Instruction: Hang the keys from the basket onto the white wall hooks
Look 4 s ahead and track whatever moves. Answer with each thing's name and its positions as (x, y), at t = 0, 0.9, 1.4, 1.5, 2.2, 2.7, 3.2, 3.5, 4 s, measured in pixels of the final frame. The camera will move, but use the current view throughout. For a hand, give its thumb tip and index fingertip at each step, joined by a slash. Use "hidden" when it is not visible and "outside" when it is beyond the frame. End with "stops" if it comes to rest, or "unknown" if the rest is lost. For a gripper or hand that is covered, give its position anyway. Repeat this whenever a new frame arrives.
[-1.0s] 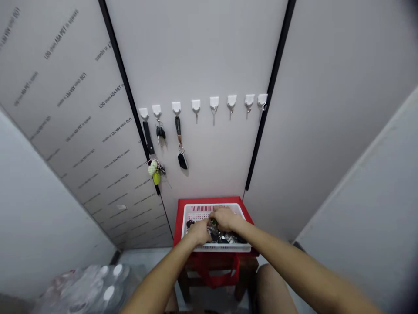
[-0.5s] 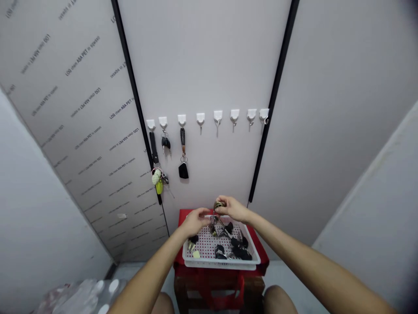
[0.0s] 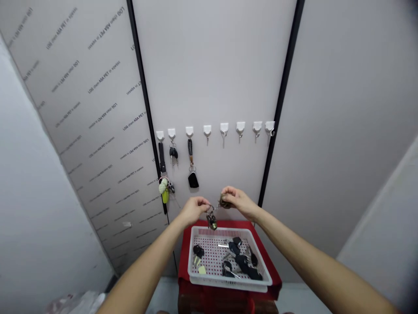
keyring with gold charm: (217, 209) (211, 159) stops
black keys with metal clip: hidden hidden (231, 248) (233, 247) (223, 239) (222, 231) (225, 189) (227, 147) (226, 156)
left hand: (210, 208)/(211, 209) (206, 161)/(210, 156) (223, 253)/(227, 242) (224, 254)/(228, 242) (214, 223)/(219, 229) (215, 217)/(213, 218) (220, 181)/(220, 174) (227, 167)/(227, 154) (222, 208)/(223, 196)
right hand: (221, 199)/(222, 196) (212, 145)/(211, 145) (245, 249)/(239, 244) (243, 248)/(239, 246) (229, 235)/(228, 234) (231, 225)/(229, 225) (225, 178)/(223, 181) (226, 136)/(225, 141) (232, 175)/(229, 171)

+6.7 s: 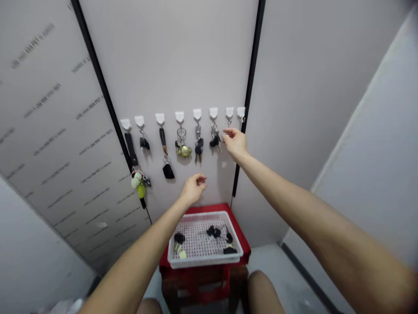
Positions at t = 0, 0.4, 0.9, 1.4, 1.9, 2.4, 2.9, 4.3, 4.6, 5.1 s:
cluster of several black keys: (214, 231) (214, 233) (213, 239) (219, 187) (230, 129) (227, 132) stops
keys with black car fob: (229, 248) (229, 248) (229, 248) (229, 248) (229, 248) (229, 248) (231, 250) (219, 223) (221, 199) (243, 130)
left hand: (205, 187)/(207, 180) (209, 239)/(212, 231) (208, 242)/(210, 241) (208, 190)/(210, 187) (224, 148)/(223, 135) (226, 152)/(225, 139) (215, 242)/(218, 233) (220, 234)/(221, 223) (222, 208)/(221, 202) (234, 162)/(233, 154)

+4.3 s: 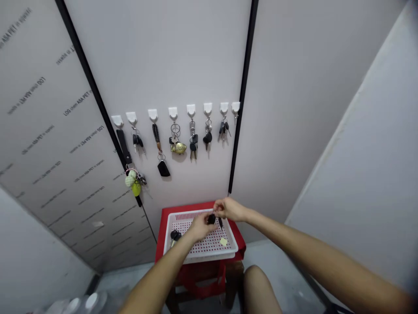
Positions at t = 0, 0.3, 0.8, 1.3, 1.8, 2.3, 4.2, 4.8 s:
black strap keychain with green charms: (131, 174) (131, 174) (131, 174) (131, 174) (131, 174) (131, 174) (78, 173) (68, 167)
small bunch of black keys: (137, 140) (137, 140) (137, 140) (137, 140) (137, 140) (137, 140) (122, 144) (114, 138)
black fob on braided leather strap: (161, 154) (161, 154) (161, 154) (161, 154) (161, 154) (161, 154) (164, 134) (120, 142)
keys with black car fob: (214, 219) (216, 195) (237, 125) (233, 131) stops
left hand: (215, 230)/(216, 219) (216, 204)/(216, 198) (228, 158)/(227, 150) (208, 159)/(207, 152) (160, 147)/(130, 115) (152, 155)/(127, 129) (110, 135)/(98, 140) (105, 132)/(96, 135)
right hand: (218, 216)/(216, 215) (223, 187)/(221, 185) (243, 113)/(242, 112) (243, 126)/(239, 124) (178, 146)/(193, 110) (157, 154)/(169, 122) (153, 104)/(155, 115) (109, 116)/(111, 117)

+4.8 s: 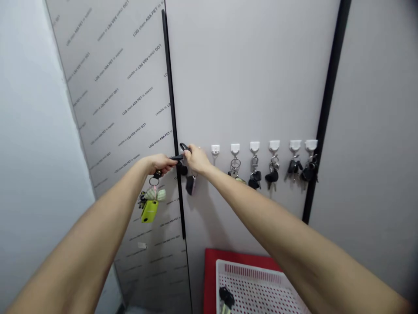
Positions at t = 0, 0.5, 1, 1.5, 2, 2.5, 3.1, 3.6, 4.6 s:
black strap keychain with green charms: (152, 194) (169, 195) (168, 198) (167, 200) (168, 186) (248, 301) outside stops
small bunch of black keys: (182, 169) (179, 158) (179, 159) (179, 159) (177, 135) (228, 218) hidden hidden hidden
black fob on braided leather strap: (190, 174) (193, 180) (189, 186) (194, 189) (198, 192) (263, 274) (279, 305) stops
keyring with gold charm: (235, 172) (235, 172) (235, 172) (235, 172) (235, 172) (235, 172) (236, 179) (229, 153) (242, 164)
black keys with metal clip: (255, 176) (255, 176) (255, 176) (255, 176) (255, 176) (255, 176) (258, 179) (256, 166) (247, 174)
left hand: (180, 164)/(174, 168) (180, 160)/(182, 161) unknown
right hand: (185, 152)/(184, 152) (187, 156)/(185, 156) (190, 160)/(186, 161) (190, 162)/(187, 162) (190, 163)/(188, 164) (239, 225)/(236, 226) (266, 174)/(269, 167) (268, 154)/(263, 155) (248, 156)/(248, 158)

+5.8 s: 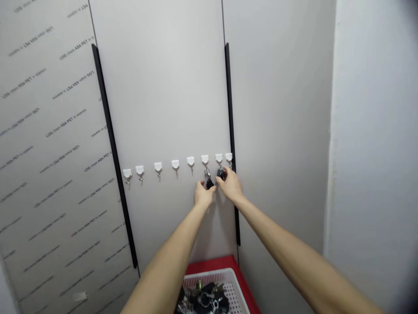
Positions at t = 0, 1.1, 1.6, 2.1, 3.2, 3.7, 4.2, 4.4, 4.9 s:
black-headed keys on ring: (209, 181) (213, 165) hidden hidden hidden hidden hidden hidden hidden
cluster of several black keys: (221, 174) (210, 223) hidden hidden hidden hidden hidden hidden hidden
keys with black car fob: (231, 177) (231, 177) (230, 175) (237, 154) hidden hidden hidden hidden hidden
white plastic basket: (210, 297) (210, 297) (210, 297) (210, 297) (204, 309) outside stops
red fabric box with handles: (214, 298) (214, 298) (214, 298) (214, 298) (214, 298) outside outside outside outside
left hand: (214, 187)/(205, 183) (211, 222)/(212, 226) unknown
right hand: (218, 176)/(222, 166) (214, 164)/(211, 166) (223, 188)/(224, 188) (233, 156)/(231, 158) (233, 282)/(233, 287) (242, 310)/outside (237, 302)/outside (220, 253)/(221, 273) (189, 207)/(187, 237)

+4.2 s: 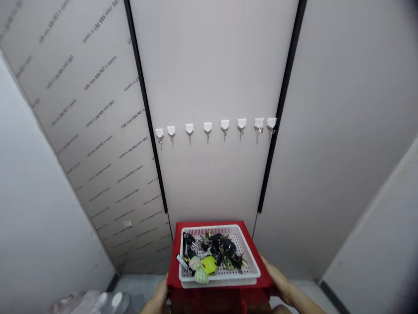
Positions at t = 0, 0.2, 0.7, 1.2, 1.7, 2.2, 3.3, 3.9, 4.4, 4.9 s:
black strap keychain with green charms: (199, 264) (199, 264) (199, 264) (199, 264) (199, 264) (207, 251) (192, 199) (158, 183) (160, 178) (166, 182)
left hand: (177, 267)/(182, 275) (170, 226)/(171, 232) (194, 170)/(202, 195) (193, 181)/(197, 207) (193, 231)/(190, 230) (187, 232)/(185, 233) (196, 199)/(195, 193) (162, 171)/(165, 171) (158, 158)/(161, 161) (165, 163)/(167, 167)
right hand: (257, 252)/(250, 260) (249, 214)/(247, 229) (228, 168)/(226, 193) (218, 177)/(218, 203) (196, 242)/(202, 248) (206, 238)/(206, 245) (187, 186)/(186, 188) (153, 150)/(153, 164) (151, 147)/(155, 144) (157, 155)/(162, 150)

